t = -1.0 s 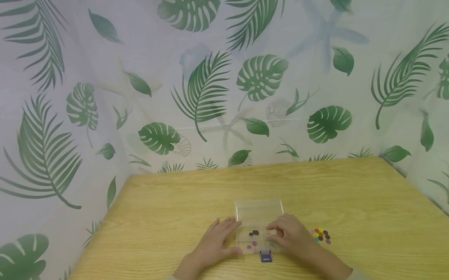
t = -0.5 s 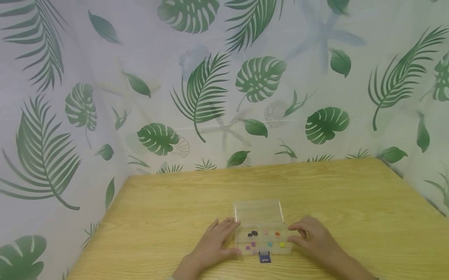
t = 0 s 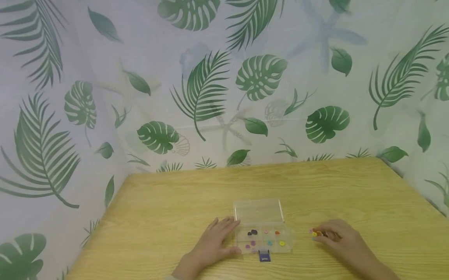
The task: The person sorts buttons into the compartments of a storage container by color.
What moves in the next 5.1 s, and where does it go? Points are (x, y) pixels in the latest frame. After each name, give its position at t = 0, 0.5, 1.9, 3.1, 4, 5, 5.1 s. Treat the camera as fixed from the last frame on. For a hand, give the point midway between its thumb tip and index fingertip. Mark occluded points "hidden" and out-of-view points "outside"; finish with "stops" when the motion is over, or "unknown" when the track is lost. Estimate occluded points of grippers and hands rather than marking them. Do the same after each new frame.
purple button: hidden hidden hidden (324, 239) (324, 232) (275, 231) (268, 230)
right hand: (314, 228) (321, 231) (322, 232) (321, 234) (323, 226) (277, 222) (271, 223)

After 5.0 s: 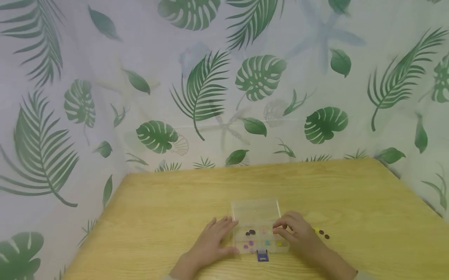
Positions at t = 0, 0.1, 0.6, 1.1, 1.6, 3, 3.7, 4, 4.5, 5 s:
purple button: (274, 230) (266, 230) (254, 236) (250, 241) (253, 244) stops
right hand: (276, 221) (269, 223) (257, 228) (254, 231) (262, 227) (325, 225) (324, 229) (322, 229) (321, 229) (326, 225)

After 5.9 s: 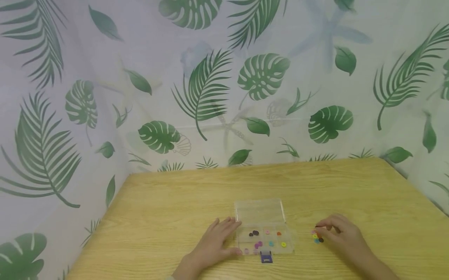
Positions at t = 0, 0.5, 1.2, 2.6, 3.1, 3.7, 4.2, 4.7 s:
dark brown button: (316, 227) (294, 224) (259, 225) (254, 231) stops
right hand: (315, 223) (294, 220) (262, 221) (288, 219) (308, 222) (318, 236) (317, 238) (315, 238)

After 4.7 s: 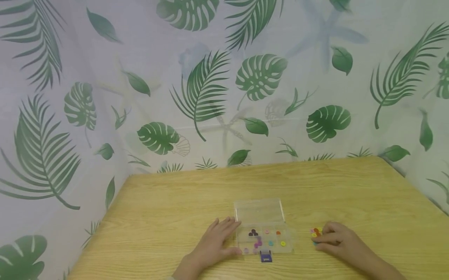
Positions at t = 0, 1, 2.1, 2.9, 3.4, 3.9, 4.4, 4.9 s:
teal button: (316, 243) (314, 241) (291, 233) (272, 236) (274, 248) stops
right hand: (314, 236) (313, 236) (293, 226) (276, 232) (284, 229) (305, 228) (320, 233) (317, 235)

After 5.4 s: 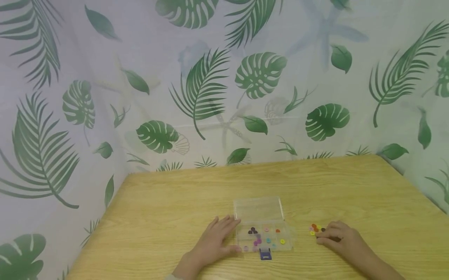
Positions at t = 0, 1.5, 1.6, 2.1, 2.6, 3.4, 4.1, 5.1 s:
dark brown button: (317, 237) (295, 218) (289, 218) (262, 221) (255, 223) (258, 231) stops
right hand: (316, 232) (295, 213) (290, 214) (266, 216) (258, 218) (276, 215) (307, 215) (320, 223)

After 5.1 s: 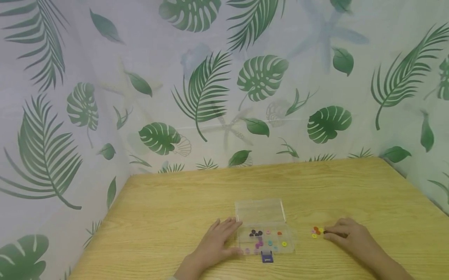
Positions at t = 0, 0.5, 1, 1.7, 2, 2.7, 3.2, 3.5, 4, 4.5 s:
dark brown button: (326, 232) (324, 231) (325, 227) (325, 221) (311, 219) (274, 220) (256, 224) (251, 228) (242, 233) (242, 233)
right hand: (322, 225) (322, 226) (322, 221) (323, 216) (310, 213) (277, 214) (260, 218) (258, 219) (270, 215) (291, 214)

